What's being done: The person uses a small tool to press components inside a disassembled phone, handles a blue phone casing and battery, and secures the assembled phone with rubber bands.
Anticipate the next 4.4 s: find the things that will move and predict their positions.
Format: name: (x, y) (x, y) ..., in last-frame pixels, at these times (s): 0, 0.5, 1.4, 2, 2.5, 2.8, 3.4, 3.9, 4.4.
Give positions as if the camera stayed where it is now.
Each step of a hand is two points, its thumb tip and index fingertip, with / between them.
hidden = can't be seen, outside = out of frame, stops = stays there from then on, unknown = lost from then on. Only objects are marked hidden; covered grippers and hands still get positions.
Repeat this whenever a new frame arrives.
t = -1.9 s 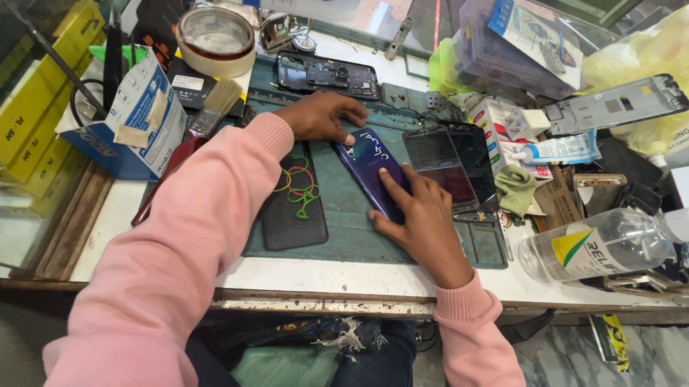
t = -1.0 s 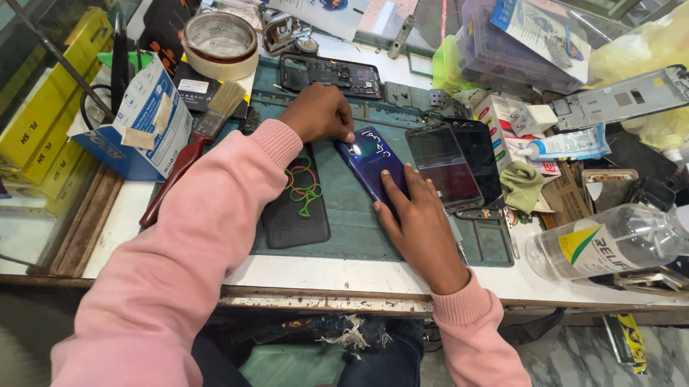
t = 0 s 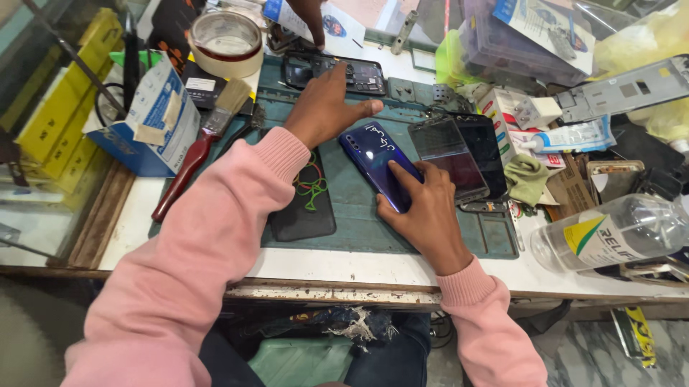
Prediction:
blue smartphone with white lettering: (383, 168) (387, 160) (398, 157) (409, 155) (390, 142) (387, 148) (340, 168) (327, 194) (251, 279)
left hand: (377, 109)/(345, 78) (375, 145)/(372, 133) (395, 147)/(394, 131) (402, 161)/(393, 163) (382, 157)/(370, 166) (378, 141)/(380, 144) (297, 129)/(357, 144) (312, 155)/(339, 162) (217, 264)/(253, 218)
right hand: (381, 202)/(394, 163) (384, 198)/(400, 156) (425, 175)/(416, 163) (431, 176)/(423, 169) (412, 205)/(412, 156) (408, 206)/(405, 160) (371, 233)/(364, 205) (378, 255)/(383, 209) (285, 174)/(273, 146)

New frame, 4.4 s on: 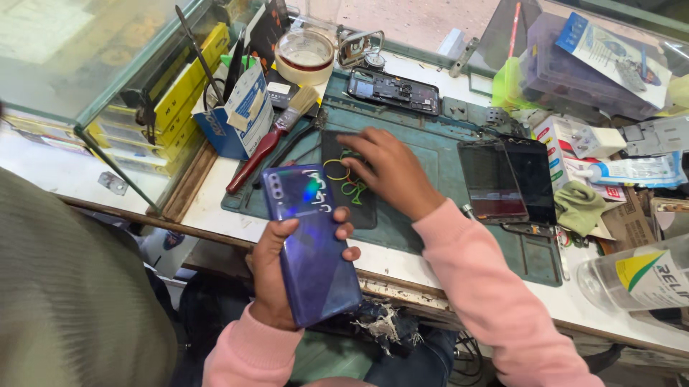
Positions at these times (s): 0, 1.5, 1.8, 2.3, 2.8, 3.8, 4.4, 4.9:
blue smartphone with white lettering: (312, 245) (344, 244) (345, 257) (311, 244) (315, 232) (337, 221) (353, 241) (357, 250)
yellow rubber band: (336, 169) (399, 200) (361, 177) (325, 240) (346, 211) (381, 190) (381, 210) (379, 215)
left hand: (293, 222)/(323, 193) (328, 239)/(383, 215) (353, 255)/(375, 218) (309, 237)/(356, 231) (304, 215)/(350, 196) (320, 189)/(373, 180) (347, 230)/(392, 231) (350, 251)/(403, 240)
right hand: (349, 168)/(343, 143) (380, 176)/(385, 189) (367, 159)/(363, 178) (374, 263)/(358, 259) (397, 219)/(424, 229) (404, 295)/(393, 195) (413, 290)/(380, 210) (427, 329)/(374, 210)

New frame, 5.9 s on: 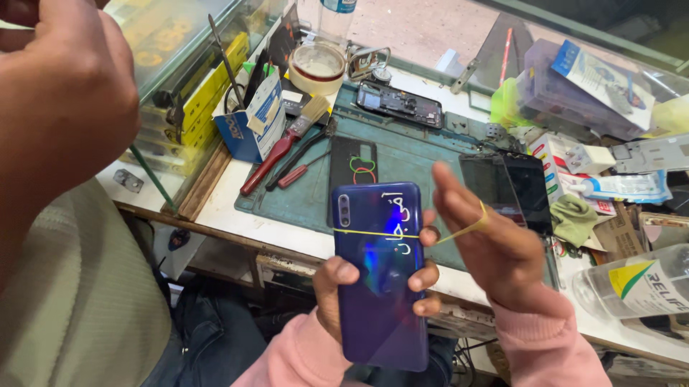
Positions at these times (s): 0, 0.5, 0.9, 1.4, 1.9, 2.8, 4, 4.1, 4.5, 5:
blue smartphone with white lettering: (380, 274) (405, 302) (419, 305) (429, 284) (398, 282) (404, 298) (390, 343) (392, 343) (453, 203) (428, 192)
yellow rubber band: (404, 235) (422, 279) (445, 287) (454, 269) (402, 260) (413, 251) (390, 305) (391, 306) (458, 174) (425, 167)
left hand: (341, 272)/(420, 216) (382, 319)/(453, 265) (419, 328)/(463, 296) (439, 329)/(461, 269) (421, 305)/(436, 241) (402, 273)/(430, 266) (364, 313)/(366, 298) (367, 318)/(369, 294) (377, 298)/(378, 272) (372, 188)/(365, 185)
right hand: (541, 286)/(461, 219) (514, 227)/(493, 252) (510, 244)/(476, 237) (443, 327)/(442, 286) (395, 309)/(423, 305) (473, 265)/(482, 228) (406, 293)/(402, 257) (410, 295)/(406, 260) (474, 174)/(483, 142) (452, 147)/(450, 133)

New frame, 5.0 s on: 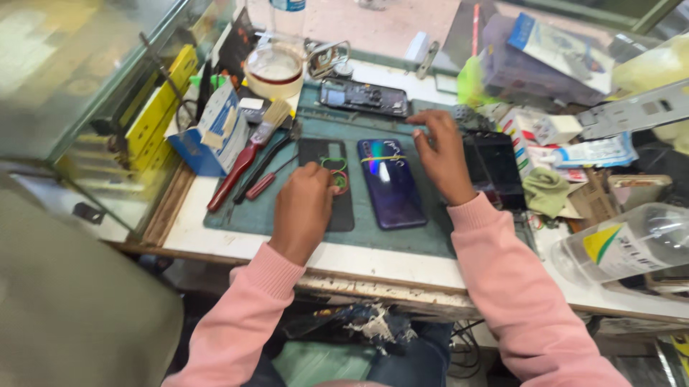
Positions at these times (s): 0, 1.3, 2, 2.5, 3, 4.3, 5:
blue smartphone with white lettering: (392, 184) (392, 184) (392, 184) (396, 170) (444, 156) (410, 147) (424, 162)
yellow rubber band: (383, 158) (383, 158) (383, 158) (374, 145) (414, 189) (387, 177) (395, 199)
green rubber band: hidden (361, 178) hidden hidden hidden (427, 136) (442, 142)
left hand: (337, 186)/(329, 183) (326, 158)/(331, 147) (374, 222)/(378, 171) (396, 230)/(385, 203) (424, 160)/(421, 138) (407, 136)/(414, 98) (426, 134)/(431, 115)
right hand: (415, 133)/(411, 119) (389, 169)/(386, 165) (437, 187)/(421, 175) (404, 187)/(411, 167) (459, 137)/(473, 81) (463, 194)/(455, 177) (452, 137)/(464, 151)

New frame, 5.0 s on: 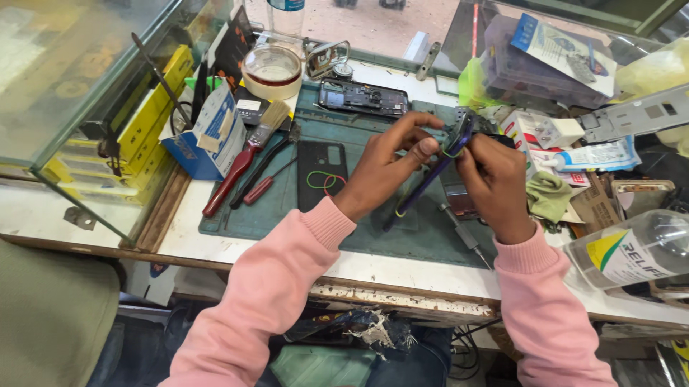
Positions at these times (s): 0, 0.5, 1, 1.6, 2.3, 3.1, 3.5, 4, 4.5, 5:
blue smartphone with white lettering: (431, 174) (411, 167) (414, 174) (414, 181) (430, 190) (404, 181) (402, 184) (395, 193) (400, 193) (411, 190)
yellow rubber band: (401, 213) (404, 194) (404, 198) (412, 206) (424, 208) (394, 214) (386, 216) (371, 221) (367, 227) (381, 221)
green rubber band: (449, 153) (410, 144) (446, 163) (448, 178) (442, 196) (423, 168) (432, 165) (413, 171) (418, 182) (428, 182)
left hand: (433, 144)/(437, 124) (446, 133)/(439, 120) (428, 160)/(435, 148) (417, 156)/(397, 167) (433, 184)/(421, 172) (406, 148)/(398, 131) (405, 166)/(410, 133) (406, 170)/(408, 151) (413, 180)/(406, 169) (418, 181)/(405, 162)
right hand: (460, 148)/(472, 162) (434, 158)/(440, 154) (473, 159)/(499, 191) (461, 172)/(471, 190) (461, 190)/(458, 187) (423, 236)/(402, 169) (431, 220)/(392, 174) (407, 173)/(384, 161) (372, 176)/(400, 163) (350, 165)/(393, 151)

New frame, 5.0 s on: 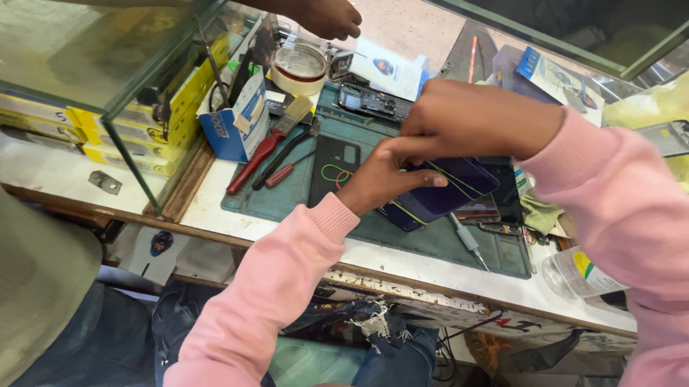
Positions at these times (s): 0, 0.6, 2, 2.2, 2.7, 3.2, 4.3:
yellow rubber band: (409, 213) (413, 210) (419, 208) (425, 214) (423, 212) (426, 225) (441, 229)
green rubber band: (458, 181) (447, 162) (445, 154) (450, 156) stops
left hand: (439, 186)/(428, 168) (440, 166)/(444, 127) (424, 146)/(422, 123) (425, 167)/(467, 144) (438, 166)/(445, 156) (439, 164)/(432, 151) (432, 159)/(439, 120)
right hand: (390, 158)/(426, 152) (465, 189)/(489, 136) (461, 173)/(481, 131) (467, 166)/(477, 139) (462, 179)/(466, 143) (469, 161)/(464, 171) (479, 155)/(472, 160)

